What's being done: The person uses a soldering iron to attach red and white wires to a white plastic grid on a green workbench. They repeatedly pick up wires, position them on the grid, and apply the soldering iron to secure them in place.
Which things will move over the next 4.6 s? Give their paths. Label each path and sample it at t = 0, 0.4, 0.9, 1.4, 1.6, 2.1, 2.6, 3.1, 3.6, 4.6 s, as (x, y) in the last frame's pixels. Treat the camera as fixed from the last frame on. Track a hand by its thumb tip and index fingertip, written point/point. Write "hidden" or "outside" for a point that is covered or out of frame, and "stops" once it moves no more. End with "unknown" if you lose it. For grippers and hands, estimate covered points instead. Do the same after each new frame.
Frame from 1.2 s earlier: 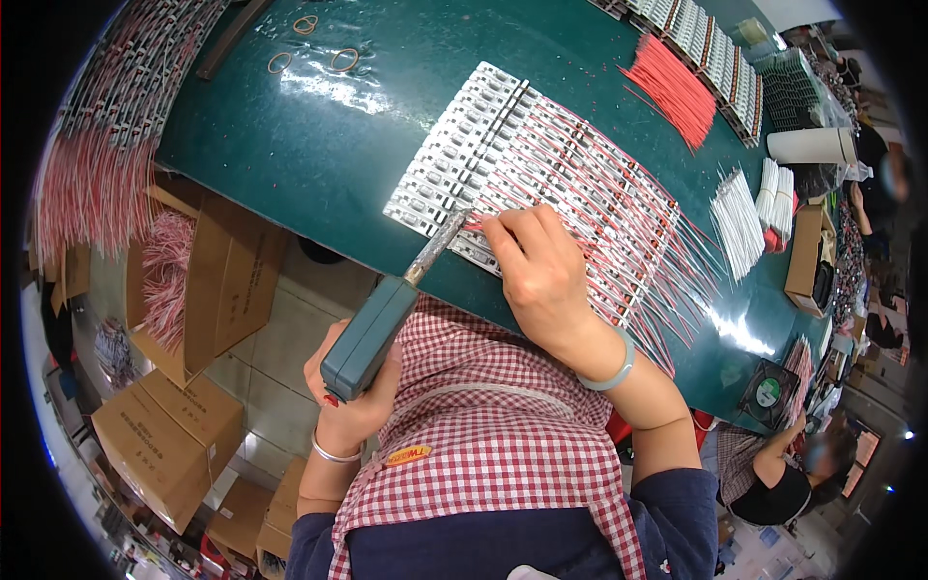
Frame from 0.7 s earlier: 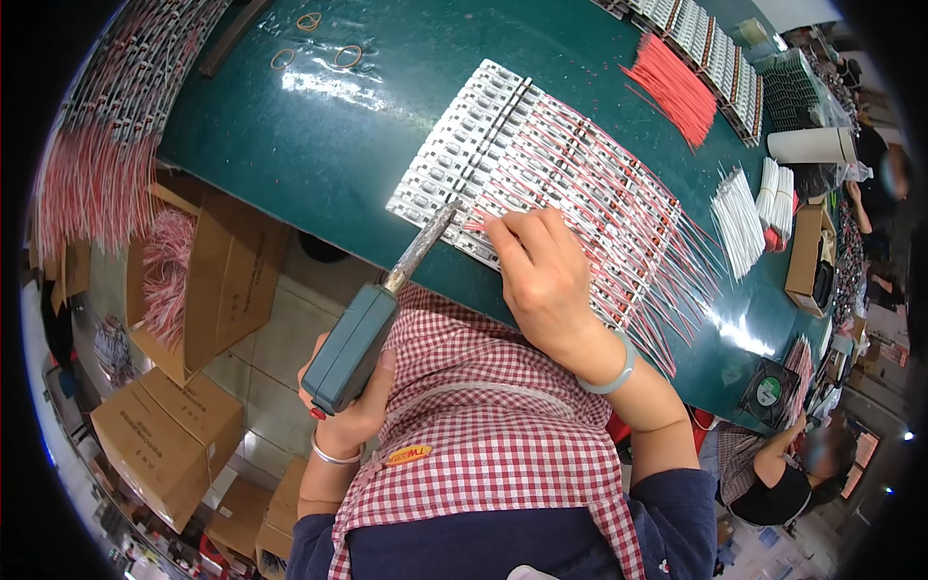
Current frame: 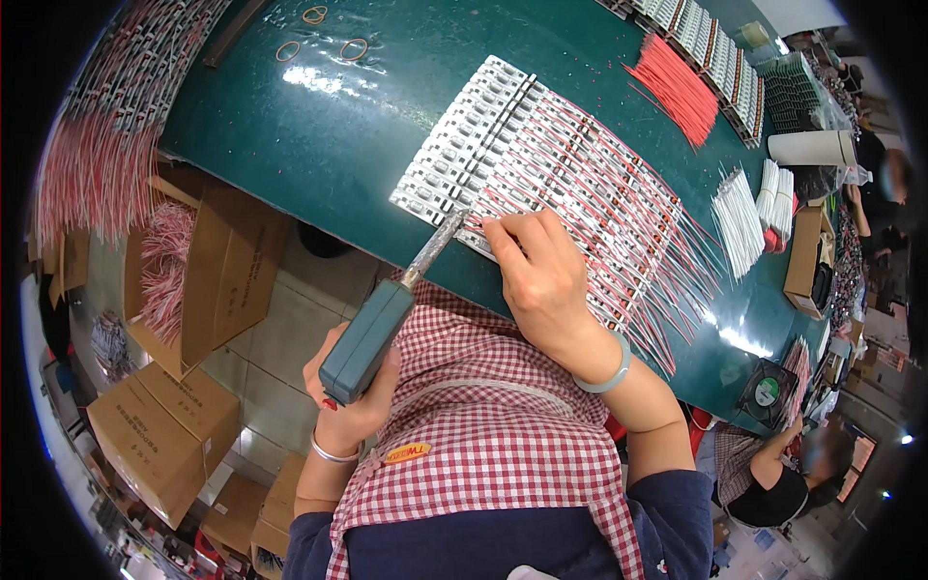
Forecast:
teal soldering gun: (376, 329) (371, 329) (358, 336) (370, 339) (373, 339) (352, 345) (331, 336) (306, 329) (312, 325) (287, 329)
left hand: (391, 356)/(381, 333) (390, 355)/(379, 334) (385, 361)/(371, 340) (386, 364)/(377, 342) (386, 363)/(379, 343) (379, 366)/(366, 346) (364, 350)/(347, 327) (348, 348)/(329, 324) (352, 345)/(333, 320) (330, 350)/(309, 329)
right hand: (500, 250)/(494, 222) (499, 246)/(494, 219) (502, 253)/(496, 224) (500, 257)/(483, 233) (500, 258)/(485, 234) (497, 252)/(485, 234) (502, 190)/(503, 186) (495, 184)/(493, 175) (499, 174)/(502, 170) (596, 101)/(597, 92)

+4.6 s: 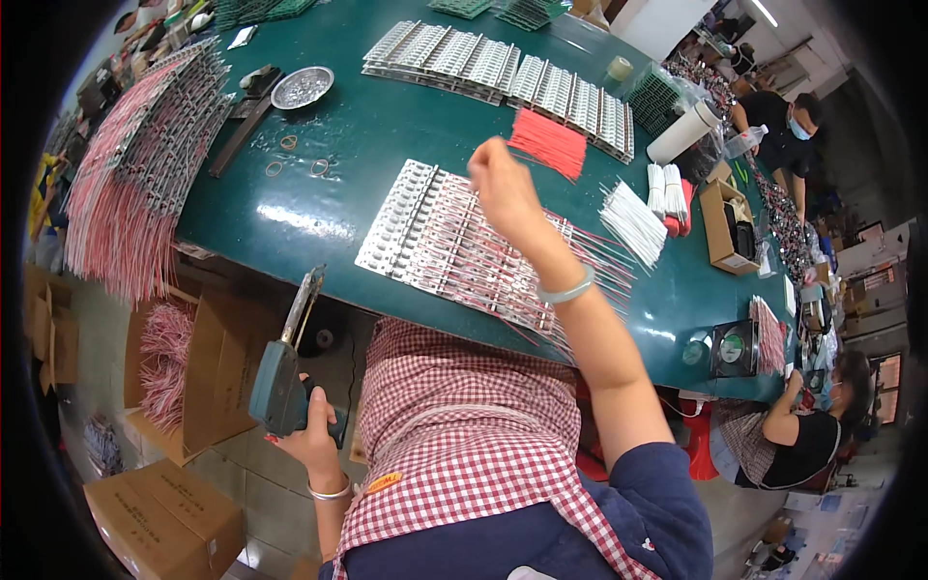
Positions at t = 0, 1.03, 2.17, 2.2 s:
teal soldering gun: (280, 374) (252, 340) (246, 435) (245, 435)
white grid panel with red and white wires: (467, 242) (467, 275) (145, 105) (145, 106)
left hand: (316, 391)/(298, 375) (290, 347)/(276, 342) (269, 431)/(258, 433) (272, 431)/(261, 432)
right hand: (479, 169)/(478, 163) (485, 230)/(497, 206) (171, 67)/(175, 64) (170, 70)/(175, 68)

